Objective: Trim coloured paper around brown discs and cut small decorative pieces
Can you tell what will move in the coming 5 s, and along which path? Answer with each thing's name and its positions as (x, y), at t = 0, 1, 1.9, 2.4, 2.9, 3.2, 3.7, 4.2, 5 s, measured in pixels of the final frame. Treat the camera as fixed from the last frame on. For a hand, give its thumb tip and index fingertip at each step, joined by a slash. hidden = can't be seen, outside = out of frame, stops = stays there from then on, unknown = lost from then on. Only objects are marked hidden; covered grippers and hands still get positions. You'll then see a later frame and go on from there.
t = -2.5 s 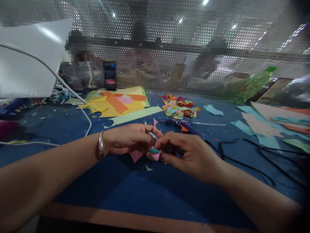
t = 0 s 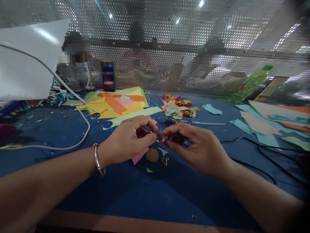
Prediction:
left hand: (155, 137)/(159, 135) (157, 141)/(157, 136) (156, 145)/(157, 138) (154, 147)/(157, 138) (156, 144)/(156, 138) (156, 142)/(156, 137) (151, 146)/(154, 145) (151, 141)/(155, 144) (152, 145)/(155, 146)
right hand: (168, 140)/(162, 138) (166, 141)/(161, 140) (165, 143)/(159, 142) (164, 143)/(159, 142) (164, 144)/(158, 142) (166, 142)/(159, 141) (165, 143)/(160, 144) (165, 142)/(159, 143) (165, 146)/(161, 148)

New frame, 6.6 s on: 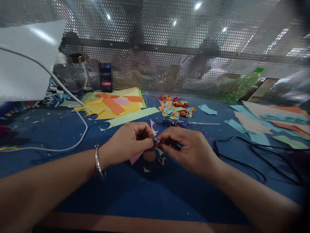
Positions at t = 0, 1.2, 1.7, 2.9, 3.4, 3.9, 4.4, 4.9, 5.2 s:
small pink and blue paper flower: (156, 140) (155, 145) (150, 131) (144, 123) (145, 120) stops
blue hot glue gun: (177, 124) (177, 124) (177, 124) (195, 108) (198, 107) (192, 114) (187, 118) stops
left hand: (152, 145)/(152, 143) (151, 152)/(147, 150) (149, 132)/(146, 131) (145, 125)/(139, 123) (145, 126)/(141, 123) (144, 124)/(140, 122) (146, 125)/(142, 124) stops
right hand: (160, 143)/(156, 145) (160, 146)/(158, 154) (181, 126)/(182, 128) (193, 113)/(197, 117) (192, 117)/(192, 121) (179, 124)/(192, 137) (173, 130)/(186, 139) (175, 131)/(182, 138) (175, 132)/(182, 139)

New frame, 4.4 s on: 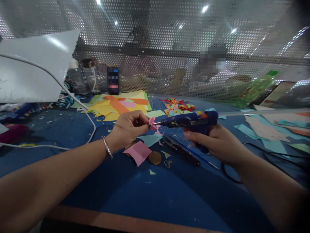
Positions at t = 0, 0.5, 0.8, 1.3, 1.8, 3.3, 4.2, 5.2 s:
small pink and blue paper flower: (151, 122) (151, 123) (152, 123) (151, 122) (151, 121) (158, 130) (162, 135) (163, 136)
blue hot glue gun: (195, 122) (195, 122) (195, 122) (194, 123) (191, 122) (186, 125) stops
small yellow paper curl: (168, 164) (168, 164) (168, 164) (168, 164) (168, 164) (170, 152) (169, 138) (169, 138)
left hand: (153, 127)/(149, 126) (154, 128)/(149, 127) (154, 128)/(150, 127) (152, 128)/(148, 127) (152, 125)/(147, 123) (154, 136)/(154, 134) (155, 139)/(160, 140) (156, 140)/(157, 142)
right hand: (181, 133)/(193, 143) (182, 134)/(189, 142) (182, 135)/(190, 143) (183, 134)/(186, 140) (181, 128)/(189, 138) (173, 150)/(174, 154) (173, 137)/(175, 142) (172, 139)/(173, 143)

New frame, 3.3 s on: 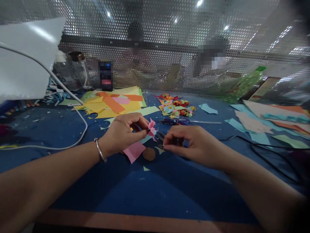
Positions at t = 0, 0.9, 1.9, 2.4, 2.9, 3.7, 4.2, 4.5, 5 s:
small pink and blue paper flower: (151, 126) (154, 131) (156, 132) (156, 129) (157, 131) (157, 132) (156, 129) (152, 122) (154, 125)
small yellow paper curl: (162, 148) (161, 134) (161, 134) (161, 131) (161, 132) (161, 133) (160, 132) (158, 124) (160, 128)
left hand: (147, 132)/(146, 131) (148, 135)/(153, 136) (149, 136)/(150, 139) (148, 134)/(153, 137) (151, 135)/(155, 137) (150, 135)/(154, 138) (149, 134)/(153, 137) (149, 128)/(150, 131) (150, 129)/(152, 132)
right hand: (165, 146)/(167, 150) (165, 132)/(167, 137) (165, 135)/(166, 139) (161, 135)/(162, 132) (160, 136)/(161, 134) (160, 136)/(163, 137) (162, 133)/(164, 134) (163, 132)/(164, 132) (161, 133)/(162, 133)

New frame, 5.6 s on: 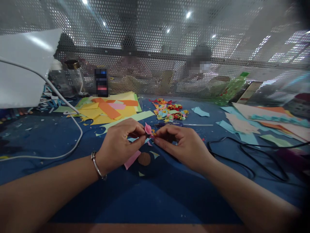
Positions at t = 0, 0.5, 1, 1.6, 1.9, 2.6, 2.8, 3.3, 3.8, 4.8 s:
small pink and blue paper flower: (148, 130) (154, 129) (180, 116) hidden hidden hidden hidden hidden hidden hidden
small yellow paper curl: (153, 133) (161, 130) (184, 114) hidden hidden hidden hidden hidden hidden hidden
pink paper square: (132, 160) (132, 160) (132, 160) (132, 160) (128, 157) (130, 124) (132, 124) (131, 125) (135, 136) (142, 136)
larger brown disc: hidden hidden hidden (116, 158) (116, 158) (116, 158) (116, 158) (118, 156) (143, 134) (144, 135)
left hand: (144, 135)/(146, 139) (147, 139)/(145, 142) (144, 138)/(143, 141) (134, 146)/(131, 141) (134, 154)/(133, 146) (135, 120)/(132, 123) (135, 119)/(136, 121) (135, 117)/(133, 125) (142, 125)/(147, 127) (151, 137)/(151, 131)
right hand: (155, 140)/(155, 142) (162, 135)/(163, 138) (180, 113)/(184, 120) (159, 145)/(162, 148) (163, 152)/(167, 153) (135, 158)/(134, 153) (126, 167)/(126, 155) (120, 165)/(123, 157) (147, 140)/(147, 131) (150, 134)/(153, 137)

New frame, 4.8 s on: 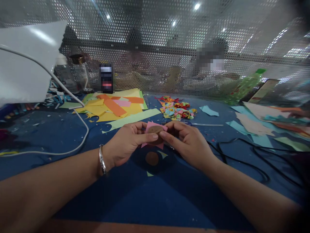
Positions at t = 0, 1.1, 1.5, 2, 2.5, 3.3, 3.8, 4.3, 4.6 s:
pink paper square: (154, 135) (149, 126) (149, 125) (156, 127) (156, 127) (158, 127) (158, 129) stops
larger brown disc: (155, 134) (151, 128) (151, 129) (156, 130) (157, 131) (158, 132) (157, 132) stops
left hand: (162, 137)/(161, 130) (156, 130)/(155, 128) (157, 129)/(155, 128) (161, 131)/(158, 130) (163, 133)/(160, 131) (164, 134)/(161, 132) (163, 135)/(161, 133) (162, 135)/(157, 129) (162, 136)/(157, 128)
right hand: (160, 133)/(162, 136) (171, 135)/(175, 134) (172, 131)/(167, 130) (174, 131)/(165, 133) (175, 133)/(168, 137) stops

